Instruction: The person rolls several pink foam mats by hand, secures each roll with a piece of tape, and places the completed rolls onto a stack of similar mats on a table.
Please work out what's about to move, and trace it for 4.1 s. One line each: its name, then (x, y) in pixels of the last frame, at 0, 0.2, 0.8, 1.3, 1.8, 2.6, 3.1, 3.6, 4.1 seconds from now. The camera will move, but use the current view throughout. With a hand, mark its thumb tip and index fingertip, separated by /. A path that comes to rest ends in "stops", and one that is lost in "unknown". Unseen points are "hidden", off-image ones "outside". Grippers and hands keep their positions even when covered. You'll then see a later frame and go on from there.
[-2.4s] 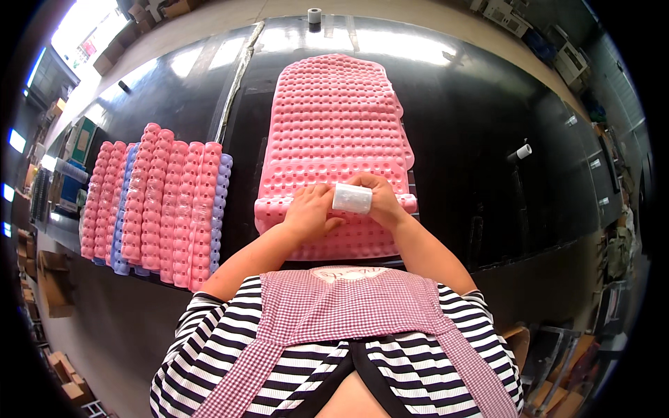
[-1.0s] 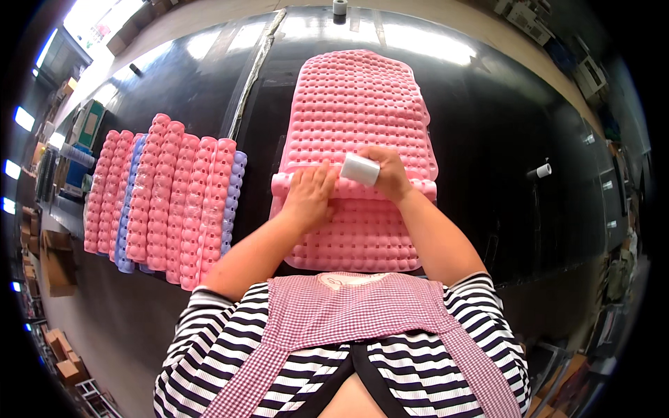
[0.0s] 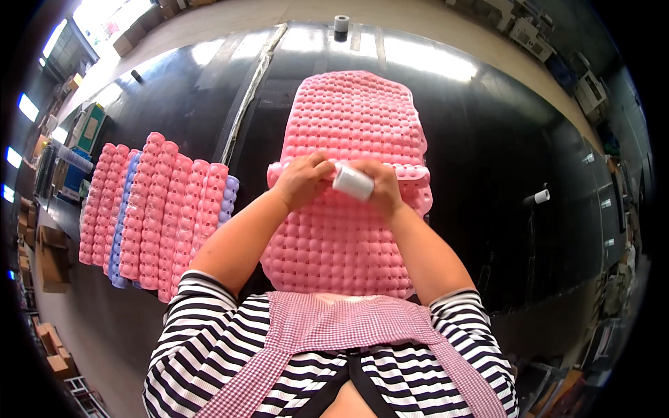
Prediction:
pink foam mat: (349, 173) (348, 226) (350, 174) (359, 184) (352, 211) (353, 167) (163, 157) (154, 212) (154, 212)
white tape roll: (353, 183) (349, 270) (355, 152) (357, 215) (356, 223) (356, 215) (480, 269) (476, 273) (477, 276)
left hand: (327, 183)/(331, 172) (328, 228)/(330, 219) (329, 197)/(340, 182) (336, 195)/(343, 173) (329, 189)/(332, 184) (335, 178)/(334, 159) (162, 180)/(145, 177) (186, 222)/(181, 209) (287, 256)/(273, 236)
right hand: (349, 180)/(347, 173) (345, 265)/(343, 246) (354, 151)/(348, 151) (354, 213)/(351, 195) (349, 223)/(350, 206) (354, 208)/(345, 205) (485, 268)/(482, 266) (450, 264)/(454, 257) (399, 270)/(418, 251)

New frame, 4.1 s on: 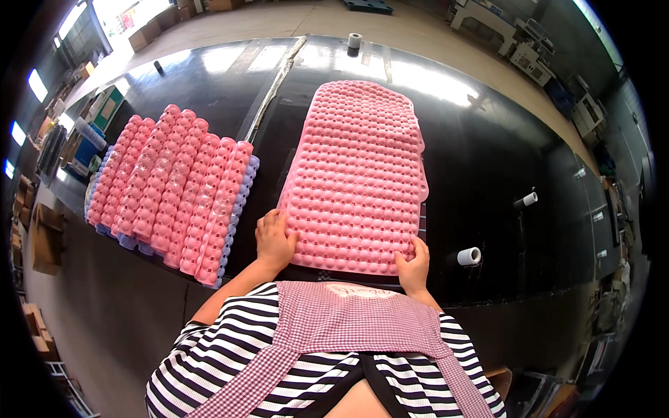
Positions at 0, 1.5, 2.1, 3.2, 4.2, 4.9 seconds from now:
pink foam mat: (358, 172) (363, 149) (359, 169) (358, 175) (357, 181) (356, 174)
left hand: (295, 234)/(284, 214) (303, 43)/(314, 50) (306, 256)/(309, 245) (312, 252)/(326, 241) (318, 238)/(310, 230) (314, 232)/(318, 225)
right hand: (397, 254)/(415, 238) (483, 102)/(448, 96) (366, 275)/(372, 259) (382, 266)/(376, 253) (383, 252)/(390, 248) (387, 245)/(386, 236)

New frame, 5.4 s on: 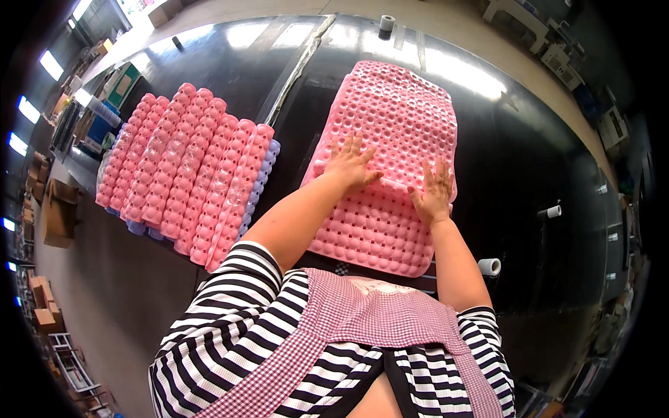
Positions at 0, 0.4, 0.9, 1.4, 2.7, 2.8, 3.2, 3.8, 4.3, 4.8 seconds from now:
pink foam mat: (389, 152) (389, 165) (373, 205) (381, 195) (384, 194) (383, 191) (383, 172) (370, 228) (375, 209) (376, 212)
left hand: (379, 173)/(372, 144) (368, 189)/(368, 175) (349, 245)/(356, 231) (382, 175)/(379, 150) (386, 183)/(387, 173) (387, 170)/(389, 164) (369, 180)/(384, 163) (361, 241)/(376, 221) (365, 227)/(384, 205) (369, 222)/(384, 204)
right hand: (409, 188)/(427, 161) (404, 192)/(408, 188) (393, 247)/(402, 241) (394, 225)/(401, 208) (401, 212)/(406, 197) (391, 217)/(398, 196) (390, 178)/(401, 157) (378, 247)/(384, 224) (437, 214)/(443, 200) (493, 268)/(490, 261)

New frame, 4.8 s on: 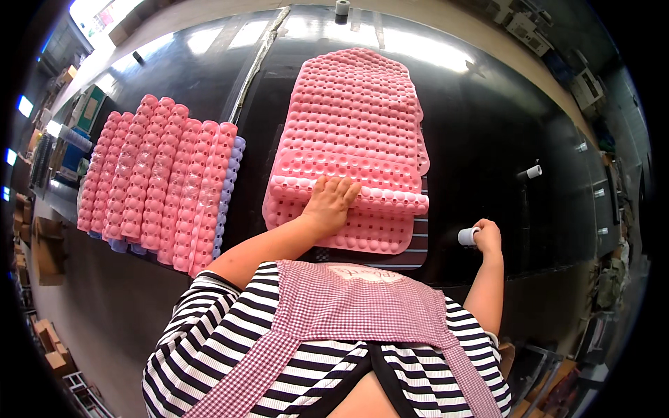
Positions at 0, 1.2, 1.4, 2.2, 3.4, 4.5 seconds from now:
pink foam mat: (350, 193) (350, 202) (349, 213) (353, 153) (358, 171) (355, 192)
white tape roll: (469, 237) (349, 235) (350, 252) (356, 190) (356, 217) (358, 217)
left hand: (344, 204)/(357, 184) (354, 178)/(350, 174) (341, 200)/(337, 190) (332, 168)/(335, 130) (342, 150)/(340, 145) (339, 197)/(339, 181)
right hand: (479, 235)/(475, 228) (347, 220)/(367, 172) (343, 243)/(372, 188) (352, 187)/(347, 170) (354, 215)/(352, 194) (354, 216)/(353, 192)

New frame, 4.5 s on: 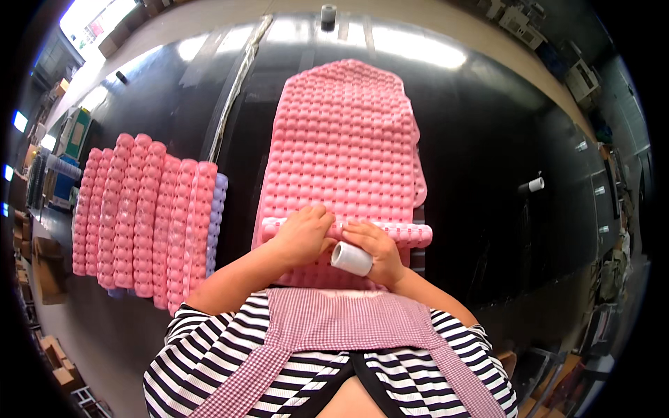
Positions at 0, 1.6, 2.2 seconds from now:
pink foam mat: (347, 231) (128, 178) (112, 216)
white tape roll: (351, 259) (472, 256) (467, 250)
left hand: (331, 235)/(331, 216) (133, 203)/(118, 204) (125, 213)/(120, 204)
right hand: (347, 257)/(345, 233) (477, 255)/(472, 255) (476, 247)/(472, 247)

